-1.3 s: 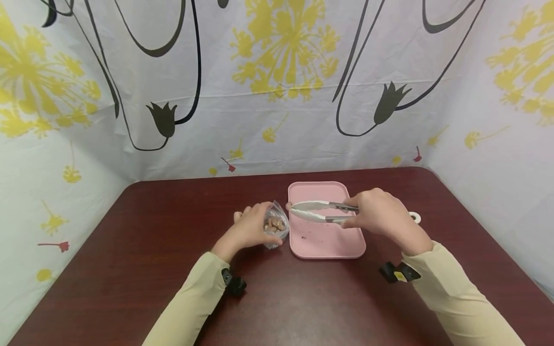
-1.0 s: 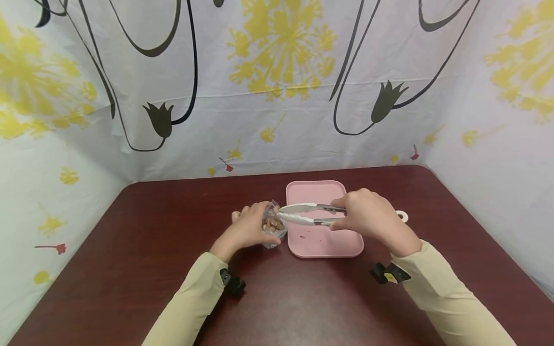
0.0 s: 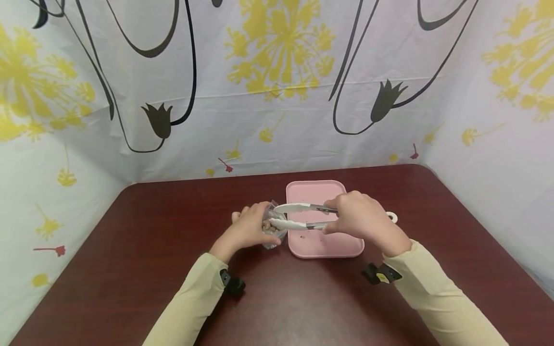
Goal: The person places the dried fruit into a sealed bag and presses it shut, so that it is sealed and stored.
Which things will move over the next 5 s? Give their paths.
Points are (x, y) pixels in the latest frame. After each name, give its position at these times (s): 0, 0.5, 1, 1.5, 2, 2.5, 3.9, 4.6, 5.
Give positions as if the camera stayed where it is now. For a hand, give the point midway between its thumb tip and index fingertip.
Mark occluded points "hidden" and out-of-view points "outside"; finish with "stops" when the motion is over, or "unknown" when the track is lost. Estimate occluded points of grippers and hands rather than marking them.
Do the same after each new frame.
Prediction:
white and steel kitchen tongs: (327, 217) (337, 217) (349, 215) (363, 213) (380, 210) (395, 208) (398, 211) stops
right hand: (331, 228) (340, 225) (353, 222) (368, 222) (382, 216) (397, 213) (399, 216) (400, 220) (401, 220)

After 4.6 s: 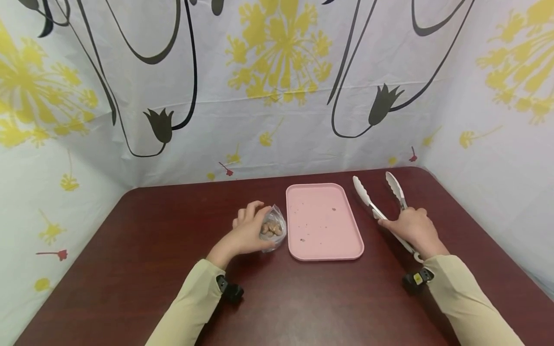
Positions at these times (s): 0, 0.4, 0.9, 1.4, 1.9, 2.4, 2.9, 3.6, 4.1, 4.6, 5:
clear zip bag with dried fruit: (274, 229) (272, 230) (270, 231) (266, 230) (266, 230) (266, 230) (266, 230) (264, 231) (263, 229) (264, 221) (273, 213)
left hand: (278, 225) (277, 225) (272, 225) (268, 222) (263, 219) (261, 221) (261, 221) (260, 219) (259, 215) stops
right hand: (399, 222) (399, 222) (398, 208) (377, 205) (347, 210) (312, 218) (289, 216) (285, 221) (284, 218) (287, 209) (299, 203)

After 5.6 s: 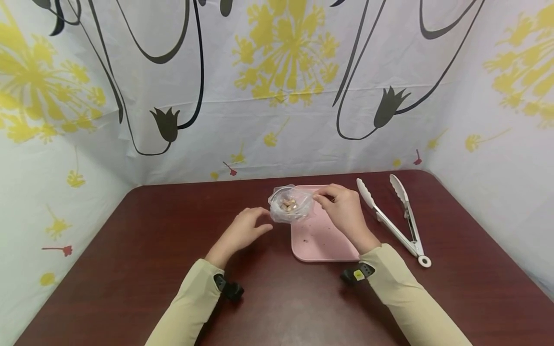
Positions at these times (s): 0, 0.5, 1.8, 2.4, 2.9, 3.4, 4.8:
clear zip bag with dried fruit: (290, 205) (290, 205) (294, 204) (298, 206) (301, 205) (304, 205) (307, 205)
left hand: (276, 221) (278, 217) (279, 219) (283, 231) (282, 233) (282, 235) (281, 241)
right hand: (319, 196) (320, 196) (322, 194) (328, 190) (334, 186) (338, 182) (342, 169)

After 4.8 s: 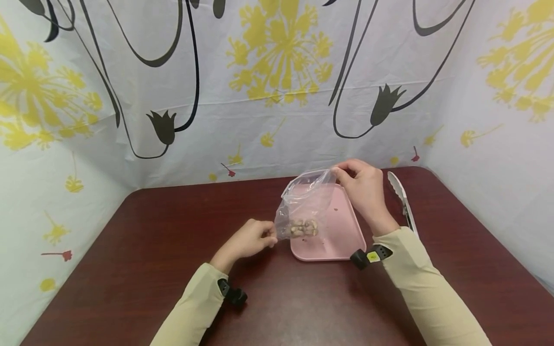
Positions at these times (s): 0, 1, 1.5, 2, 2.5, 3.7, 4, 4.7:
clear zip bag with dried fruit: (304, 205) (300, 204) (300, 203) (302, 202) (303, 202) (293, 199) (292, 192) (293, 185)
left hand: (280, 241) (277, 240) (280, 230) (279, 207) (284, 197) (277, 184) (273, 178) (273, 170)
right hand: (338, 168) (333, 167) (328, 168) (330, 169) (330, 169) (331, 171) (327, 187) (323, 215)

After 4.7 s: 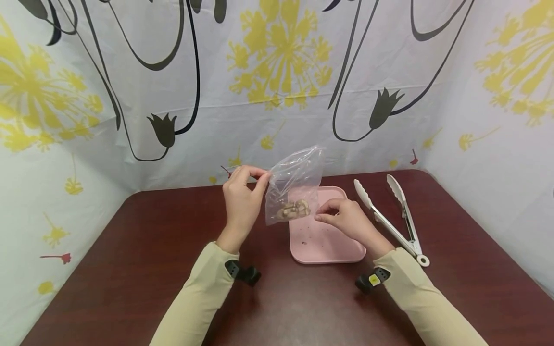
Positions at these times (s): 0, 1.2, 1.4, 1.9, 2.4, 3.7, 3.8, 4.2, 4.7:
clear zip bag with dried fruit: (293, 187) (290, 194) (290, 196) (288, 197) (298, 197) (294, 207) (295, 208) (296, 208) (300, 207)
left hand: (273, 173) (262, 172) (260, 171) (257, 172) (268, 174) (272, 180) (273, 180) (275, 182) (281, 186)
right hand: (322, 217) (323, 226) (325, 226) (326, 225) (329, 226) (326, 191) stops

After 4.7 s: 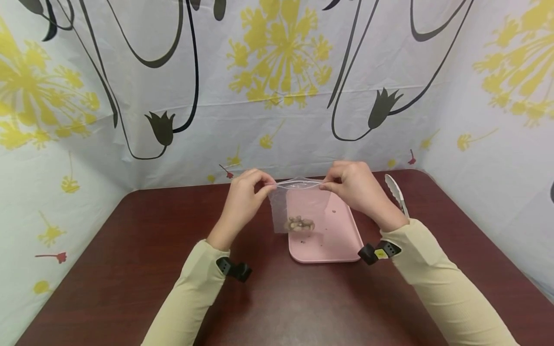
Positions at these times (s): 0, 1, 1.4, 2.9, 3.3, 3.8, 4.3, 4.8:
left hand: (280, 185) (282, 185) (291, 187) (294, 188) (298, 189) stops
right hand: (328, 188) (321, 187) (321, 187) (315, 187) (312, 189) (308, 191) (306, 189) (303, 189)

